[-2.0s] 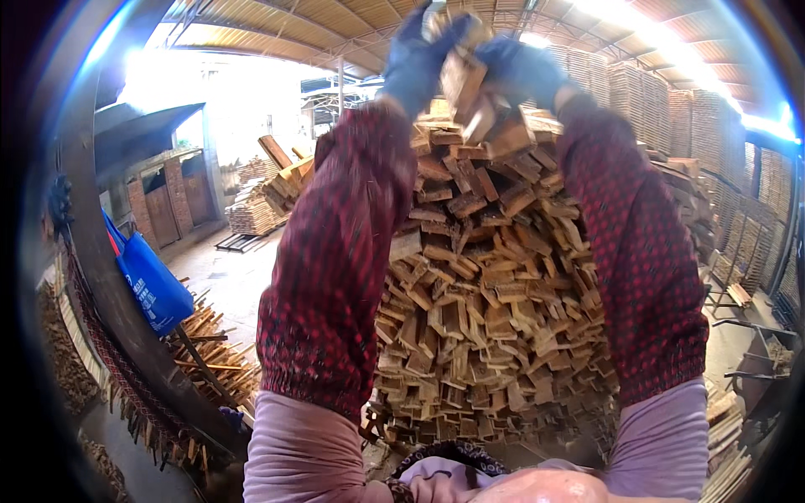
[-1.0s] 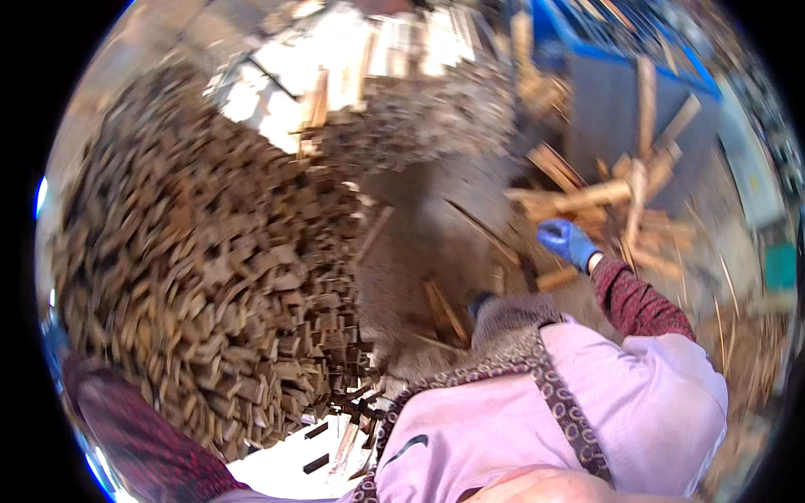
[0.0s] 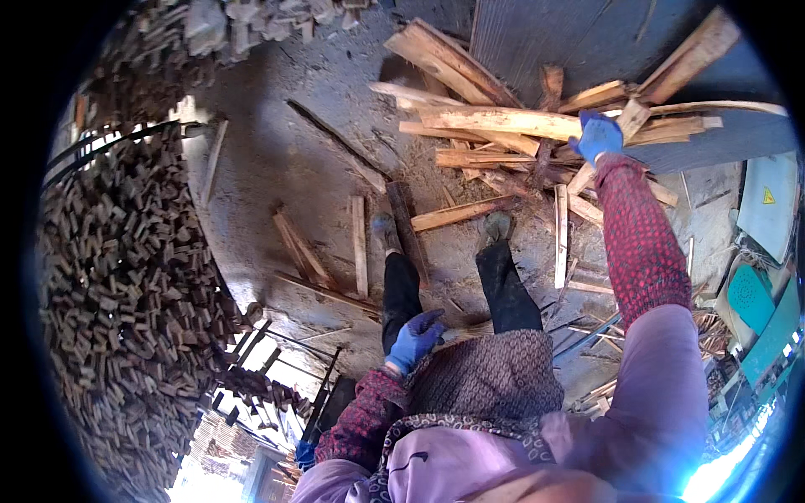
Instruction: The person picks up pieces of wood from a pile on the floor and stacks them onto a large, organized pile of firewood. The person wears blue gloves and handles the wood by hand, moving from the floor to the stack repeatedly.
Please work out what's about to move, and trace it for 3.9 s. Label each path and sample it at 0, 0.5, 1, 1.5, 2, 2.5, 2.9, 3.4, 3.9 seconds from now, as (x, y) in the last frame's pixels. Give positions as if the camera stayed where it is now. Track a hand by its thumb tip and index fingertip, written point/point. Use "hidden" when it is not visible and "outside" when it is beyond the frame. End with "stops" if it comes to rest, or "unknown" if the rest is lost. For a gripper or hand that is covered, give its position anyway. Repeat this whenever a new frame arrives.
bundle of broad bark-edged planks: (501, 122) (406, 234) (413, 227) (389, 217) (384, 225) (409, 229) (406, 232) (402, 228) (394, 226)
long pale plank: (434, 101) (434, 101) (459, 118) (408, 150) stops
left hand: (437, 326)/(440, 314) (422, 244)/(434, 253) (441, 251)/(447, 255) (417, 244)/(424, 240) (421, 259)/(427, 253) (431, 268)/(432, 255) (420, 253)/(421, 244) (417, 256)/(420, 247) (410, 254)/(413, 246)
right hand: (574, 146)/(586, 126) (441, 297)/(446, 288) (512, 149)/(525, 137) (435, 281)/(438, 290) (471, 169)/(463, 174) (450, 258)/(449, 260) (499, 187)/(493, 188) (441, 188)/(435, 199) (454, 187)/(441, 196)

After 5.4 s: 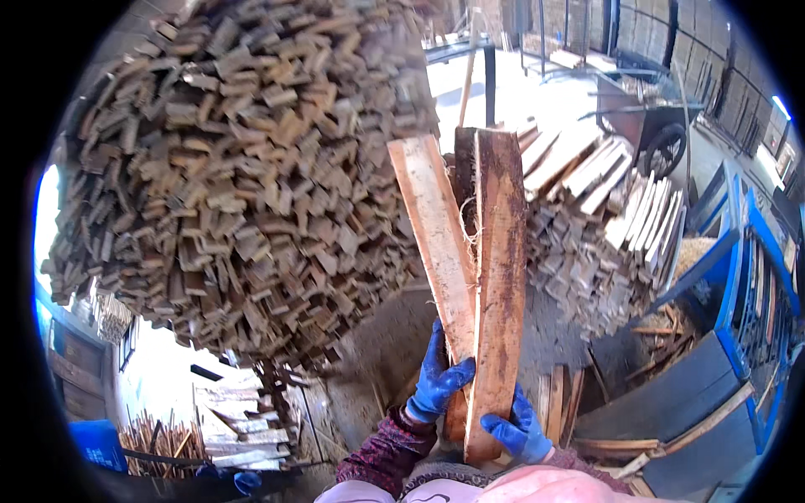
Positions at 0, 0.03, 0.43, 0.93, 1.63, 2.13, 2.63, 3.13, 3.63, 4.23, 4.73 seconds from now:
bundle of broad bark-edged planks: (472, 283) (463, 260) (407, 46) outside outside outside hidden hidden hidden hidden hidden
left hand: (474, 363)/(455, 316) (464, 354)/(442, 302) (448, 154)/(394, 104) outside outside outside (489, 72)/(494, 59) (417, 348)/(415, 348) (492, 454)/(490, 453) (512, 483)/(515, 480) (521, 456)/(519, 456)
right hand: (488, 419)/(499, 377) (480, 412)/(495, 366) (495, 201)/(504, 143) outside outside outside (590, 254)/(588, 254) (532, 420)/(537, 418) outside (582, 489)/(583, 489) outside

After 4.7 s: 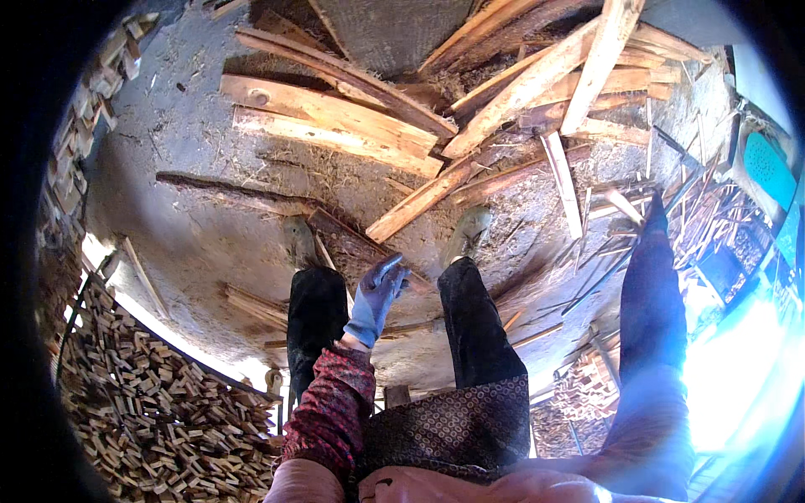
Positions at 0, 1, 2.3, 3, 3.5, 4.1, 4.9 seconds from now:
bundle of rough wood slats: hidden (309, 262) (357, 239) (333, 235) (322, 240) (309, 246) (320, 267)
long curved wood slab: (484, 31) (484, 31) (484, 31) (484, 31) (437, 50) (353, 82) (353, 82)
left hand: (399, 271)/(402, 257) (309, 258)/(336, 250) (337, 268)/(365, 267) (309, 269)/(338, 255) (296, 257)/(322, 249) (276, 257)/(311, 242) (285, 282)/(311, 270)
right hand: (655, 188)/(649, 192) (390, 141)/(406, 126) (570, 1)/(572, 16) (369, 216)/(371, 204) (448, 70)/(450, 66) (455, 60)/(451, 53) (377, 129)/(401, 94)

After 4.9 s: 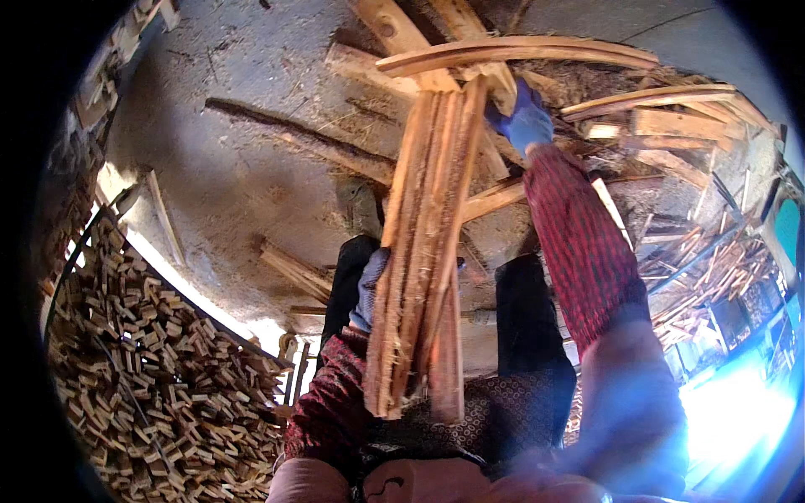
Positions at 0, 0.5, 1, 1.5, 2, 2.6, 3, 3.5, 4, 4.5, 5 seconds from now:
bundle of rough wood slats: (421, 245) (405, 319) outside hidden hidden hidden hidden hidden hidden hidden hidden
bundle of light wood slats: hidden hidden hidden hidden hidden (661, 99) (522, 194) (497, 220) (609, 241) (649, 257) (635, 244)
left hand: (376, 256)/(407, 246) (387, 376)/(407, 342) outside unknown
right hand: (499, 111)/(529, 83) (522, 204)/(525, 191) outside unknown

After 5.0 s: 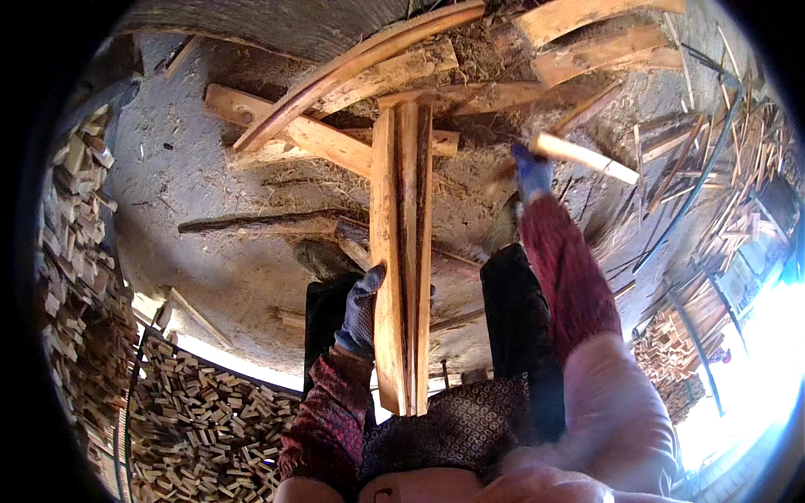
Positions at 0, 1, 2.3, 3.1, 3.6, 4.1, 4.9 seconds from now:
long curved wood slab: (352, 63) (352, 63) (352, 63) (352, 63) (361, 70) (322, 166) hidden
wide plank with a knot: (308, 133) (308, 133) (308, 133) (313, 156) (307, 299) (286, 310) hidden
bundle of light wood slats: (402, 258) (308, 376) hidden hidden hidden hidden hidden
bundle of orange-brown planks: (585, 13) (558, 32) (263, 476) (300, 322) (283, 314) (260, 326) (370, 280)
left hand: (382, 264)/(422, 259) (380, 290)/(412, 286) (186, 475)/(194, 455) (291, 299)/(329, 281) (280, 300)/(309, 288) (255, 312)/(277, 285) (359, 288)/(383, 278)
right hand: (523, 149)/(530, 149) (500, 86)/(491, 86) outside/(355, 502) (335, 210)/(343, 163) (329, 115)/(291, 87) (314, 178)/(279, 156) (467, 151)/(475, 133)

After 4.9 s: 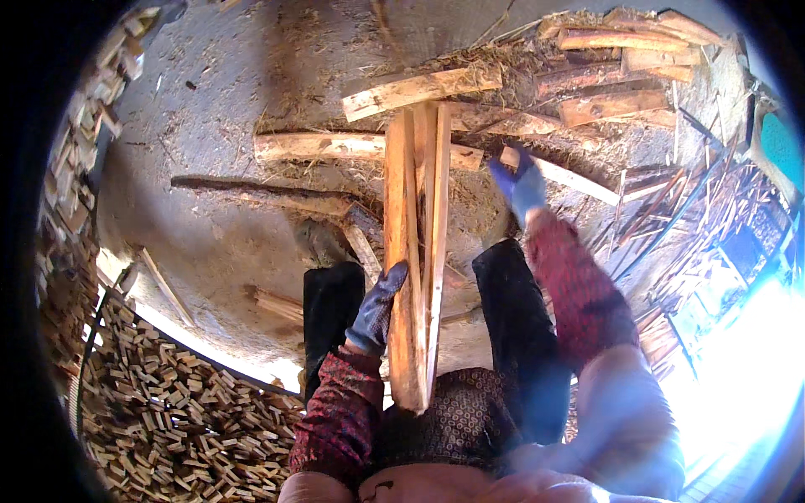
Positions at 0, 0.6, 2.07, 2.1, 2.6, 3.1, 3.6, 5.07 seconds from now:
bundle of orange-brown planks: (415, 258) (430, 251) (446, 224) (446, 224) (457, 222) (463, 241) outside hidden
left hand: (395, 266)/(412, 261) (398, 257)/(425, 260) (400, 239)/(416, 238) (400, 239)/(416, 238) (419, 231)/(443, 231) (438, 257)/(451, 248) outside unknown
right hand: (501, 162)/(507, 149) (545, 203)/(537, 184) (593, 104)/(587, 105) (589, 103)/(583, 104) (567, 98)/(564, 105) (472, 351)/(484, 313) outside unknown

